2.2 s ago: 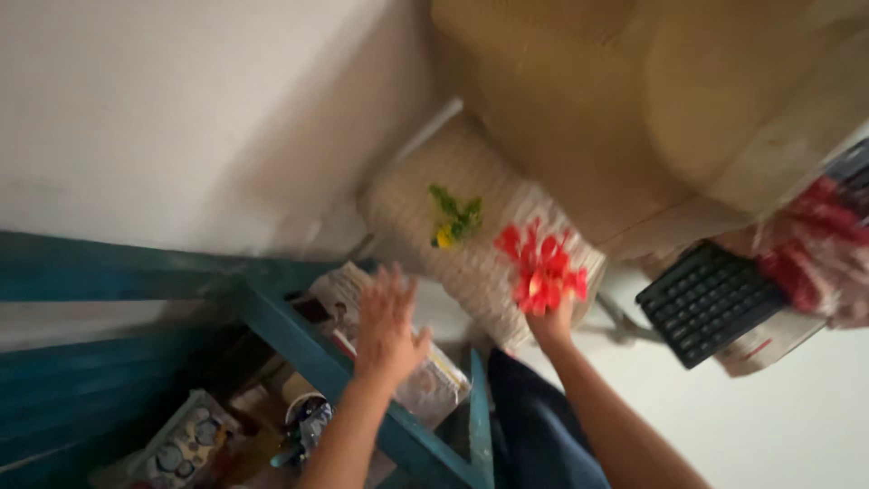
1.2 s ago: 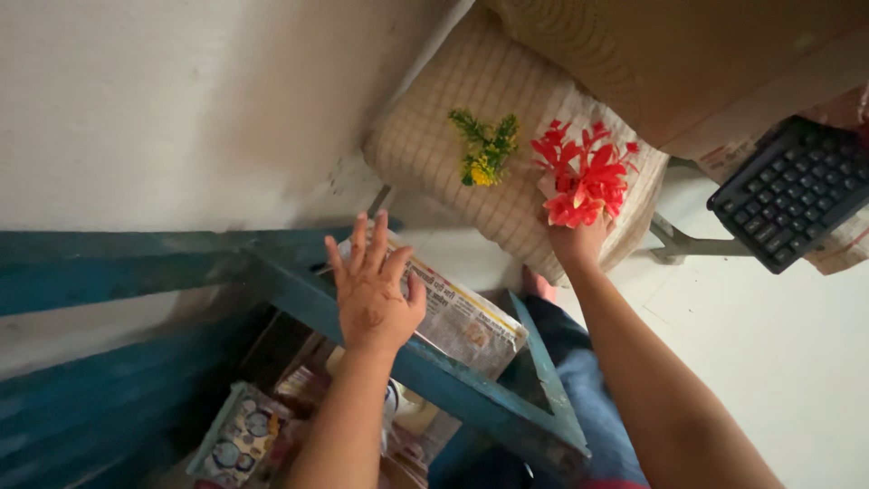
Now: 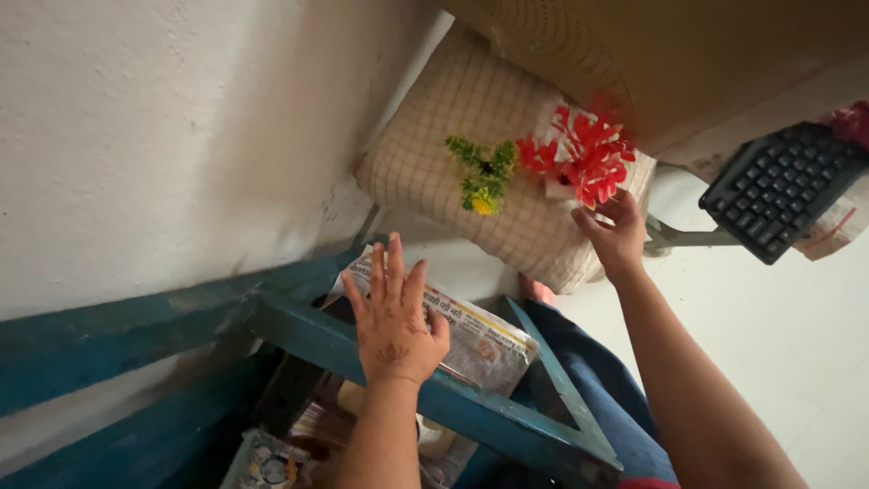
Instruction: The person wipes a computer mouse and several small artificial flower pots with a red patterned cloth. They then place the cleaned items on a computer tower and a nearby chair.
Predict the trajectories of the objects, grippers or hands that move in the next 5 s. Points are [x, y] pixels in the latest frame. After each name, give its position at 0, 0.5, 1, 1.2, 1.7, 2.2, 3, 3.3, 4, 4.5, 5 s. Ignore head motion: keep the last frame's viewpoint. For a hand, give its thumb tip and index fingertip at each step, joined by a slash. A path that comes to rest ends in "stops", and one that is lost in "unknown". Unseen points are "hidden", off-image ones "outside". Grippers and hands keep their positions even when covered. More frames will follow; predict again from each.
green and yellow artificial flower pot: [482, 173] [482, 173] [488, 174] [482, 177] [473, 153] [483, 164] stops
right hand: [579, 215]/[601, 193] [495, 234]/[525, 191] [492, 194]/[518, 167] [493, 200]/[524, 173] [487, 162]/[515, 139] [557, 230]/[600, 216] [547, 185]/[581, 158] [554, 209]/[598, 191] [551, 226]/[614, 198] [571, 212]/[607, 189] [572, 214]/[591, 196]

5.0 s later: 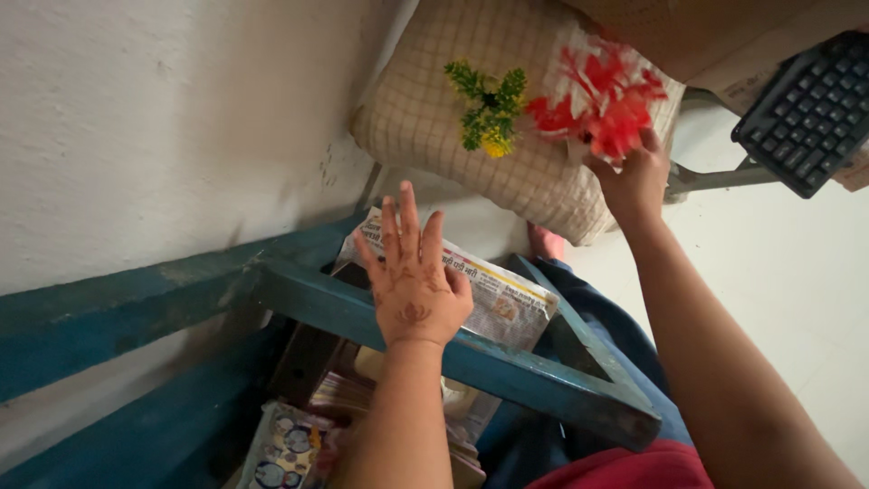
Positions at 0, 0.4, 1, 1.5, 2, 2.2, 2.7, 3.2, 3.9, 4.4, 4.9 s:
red artificial flower pot: [599, 107] [608, 120] [606, 107] [599, 119] [596, 121] [586, 111] [609, 103] [613, 79] stops
green and yellow artificial flower pot: [489, 109] [489, 109] [489, 109] [489, 109] [489, 109] [489, 109] [489, 109] [489, 109] [502, 77] [507, 66] [499, 80]
left hand: [449, 269]/[438, 213] [447, 271]/[437, 216] [454, 270]/[438, 214] [459, 268]/[443, 217] [456, 274]/[443, 224] [459, 272]/[447, 229] [457, 271]/[446, 231] [458, 262]/[446, 224] stops
right hand: [589, 160]/[609, 138] [586, 154]/[605, 139] [575, 163]/[599, 148] [604, 216]/[628, 202] [584, 171]/[601, 138] [576, 157]/[597, 126] [581, 148]/[619, 122] [533, 196]/[545, 167] [516, 84]/[536, 65] [503, 95]/[523, 63] [494, 116]/[520, 81]

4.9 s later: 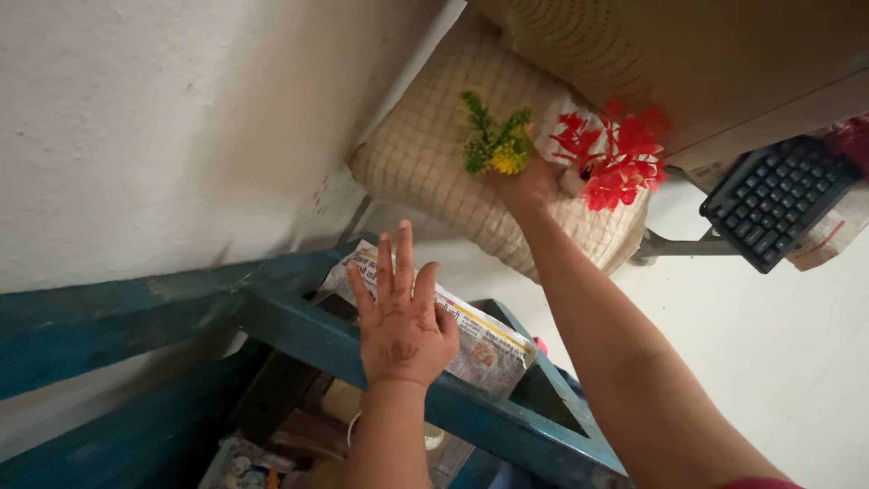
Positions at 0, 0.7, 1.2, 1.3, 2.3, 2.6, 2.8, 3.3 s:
red artificial flower pot: [604, 160] [604, 160] [596, 155] [582, 174] [579, 191] [579, 201] stops
green and yellow artificial flower pot: [496, 137] [478, 169] stops
left hand: [436, 308]/[427, 267] [434, 305]/[427, 267] [433, 308]/[426, 266] [437, 305]/[429, 264] [439, 305]/[430, 264] [445, 306]/[437, 264] [443, 301]/[435, 258] [466, 443]/[478, 420]
right hand: [483, 166]/[512, 138] [552, 223]/[575, 219] [578, 188]/[598, 178] [563, 207]/[585, 189] [555, 231]/[595, 210] [598, 300]/[644, 271] [651, 370]/[674, 346] outside

